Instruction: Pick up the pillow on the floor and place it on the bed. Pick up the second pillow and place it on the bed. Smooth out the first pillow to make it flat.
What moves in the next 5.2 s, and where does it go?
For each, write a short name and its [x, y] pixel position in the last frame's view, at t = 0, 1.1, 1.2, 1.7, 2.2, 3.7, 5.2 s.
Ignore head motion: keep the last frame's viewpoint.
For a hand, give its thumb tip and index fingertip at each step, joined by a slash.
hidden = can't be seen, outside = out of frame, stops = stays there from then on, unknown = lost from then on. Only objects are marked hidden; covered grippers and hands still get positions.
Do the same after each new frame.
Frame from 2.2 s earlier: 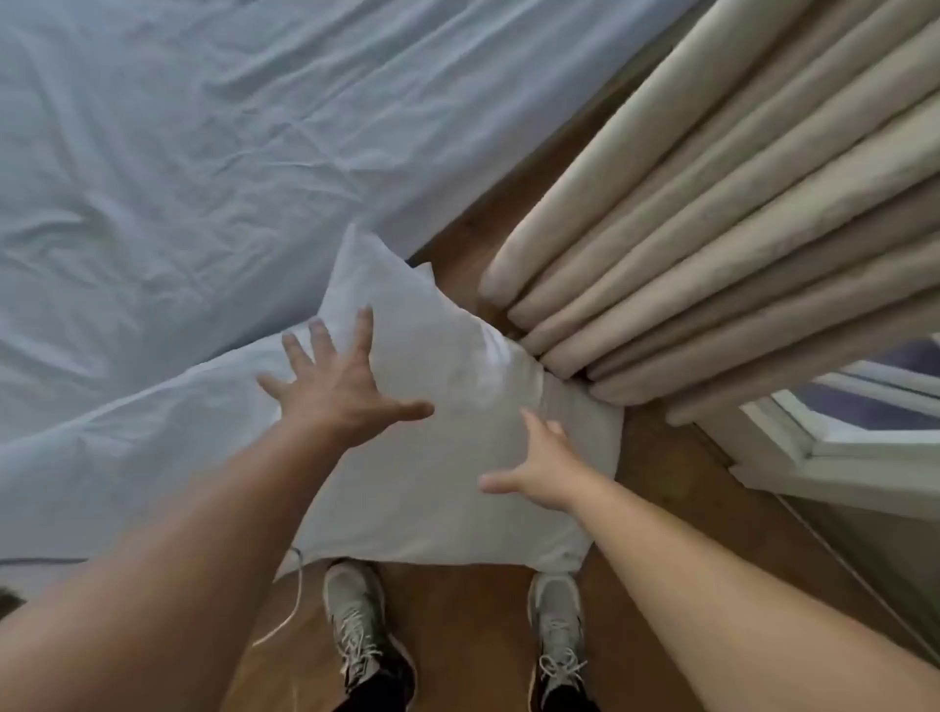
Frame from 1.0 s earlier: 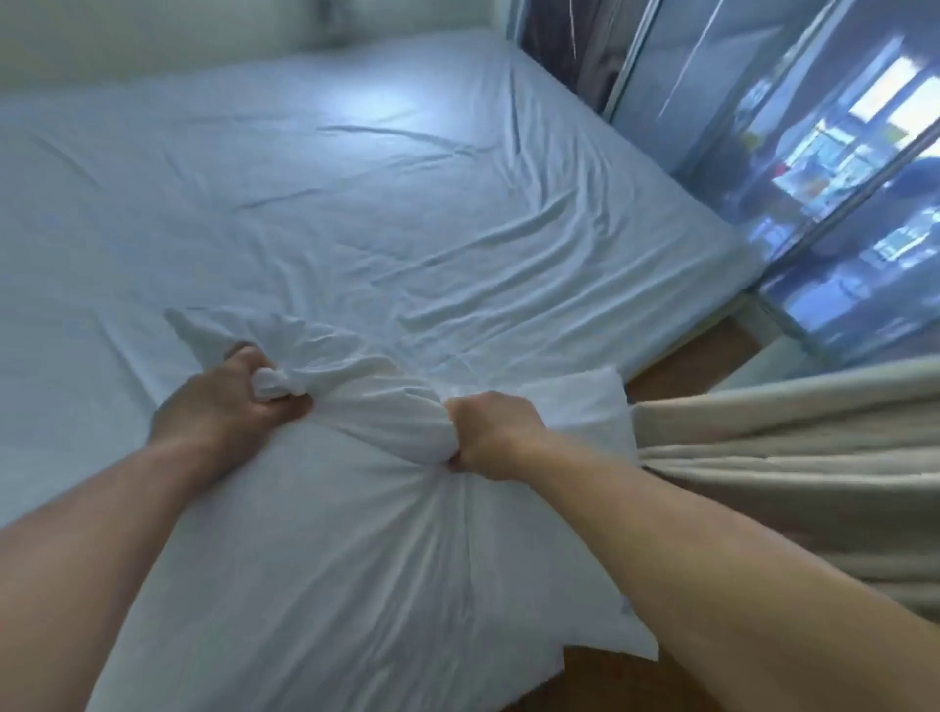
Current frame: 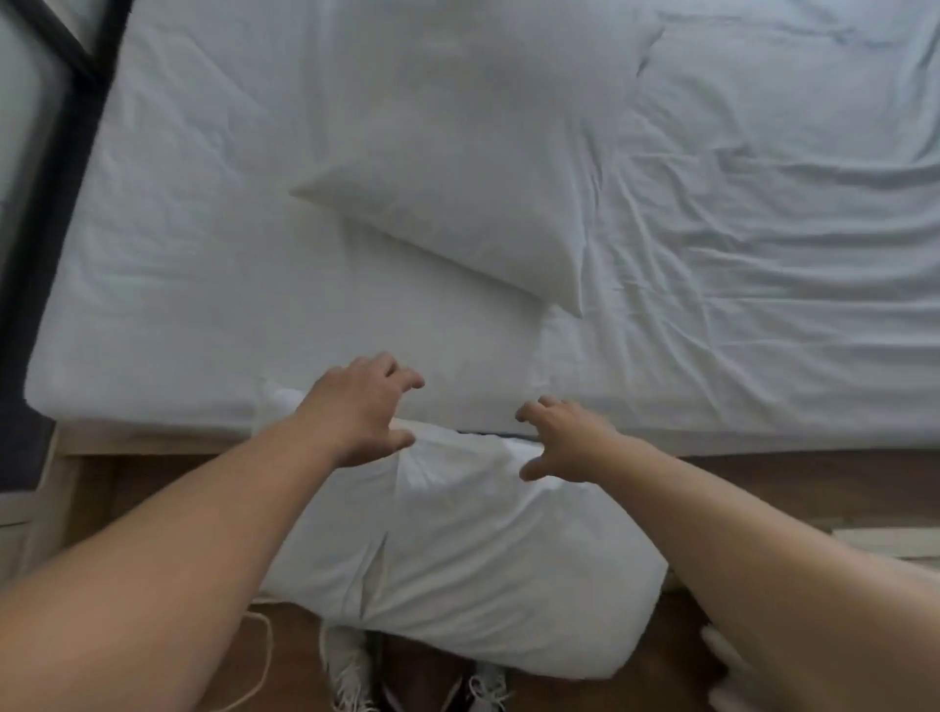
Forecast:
white pillow: [463, 543] outside outside outside [370, 35] outside outside
left hand: [422, 435]/[424, 375] outside outside [326, 41]/outside [340, 109]/[336, 12] outside outside
right hand: [518, 474]/[519, 412] outside outside outside outside outside outside

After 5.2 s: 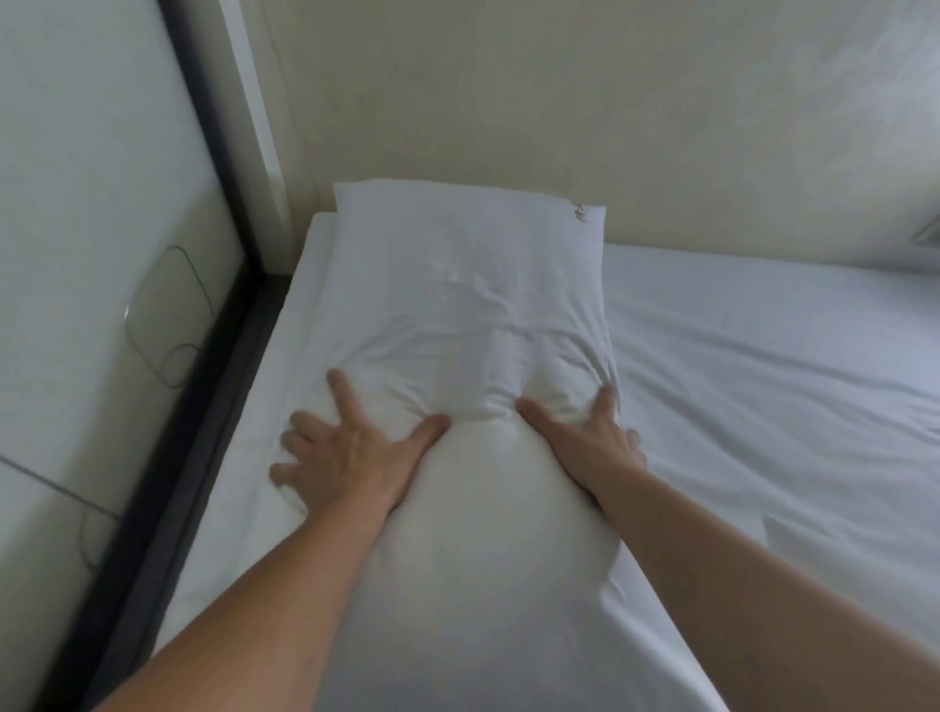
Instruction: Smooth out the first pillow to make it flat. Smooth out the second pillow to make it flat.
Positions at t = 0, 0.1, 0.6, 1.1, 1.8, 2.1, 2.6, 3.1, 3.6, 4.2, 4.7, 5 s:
white pillow: [867, 595] [867, 595] [867, 595] [867, 595] [867, 595] [867, 595] outside outside outside outside outside outside
white pillow: [477, 426] [475, 430] [464, 401] stops
left hand: [447, 414]/[336, 374] [437, 421]/[318, 395] [384, 372]/[327, 335] [366, 410]/[298, 375] [447, 478]/[409, 419] [500, 586]/[436, 495] outside outside unknown
right hand: [521, 399]/[606, 377] [532, 406]/[607, 387] [563, 364]/[617, 324] [590, 424]/[645, 393] [551, 463]/[575, 426] [726, 571]/[749, 511] outside outside unknown

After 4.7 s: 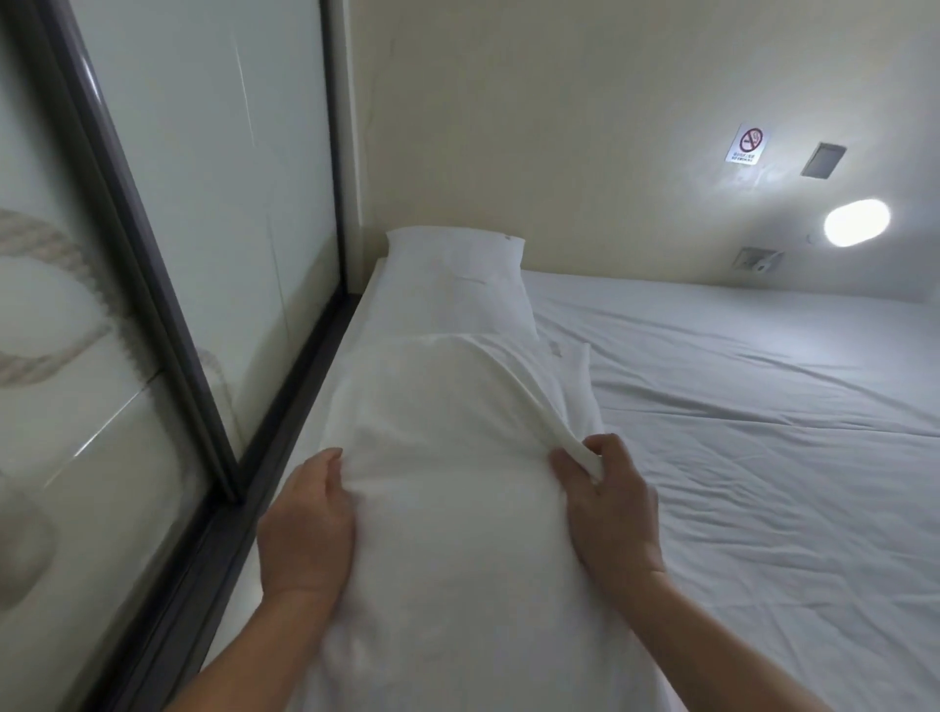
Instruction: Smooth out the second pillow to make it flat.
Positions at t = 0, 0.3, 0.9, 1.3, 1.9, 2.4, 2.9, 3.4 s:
white pillow: [463, 521] [449, 553] stops
left hand: [329, 468]/[333, 456] [340, 525]/[338, 519] [432, 595]/[389, 533] [331, 565]/[285, 560] [398, 515]/[332, 485] [454, 531]/[427, 484] [450, 537]/[418, 484] [419, 585]/[385, 533]
right hand: [556, 452]/[578, 457] [545, 519]/[556, 528] [525, 564]/[549, 505] [587, 523]/[616, 515] [519, 510]/[568, 451] [473, 504]/[490, 462] [523, 534]/[558, 504] [517, 552]/[542, 518]

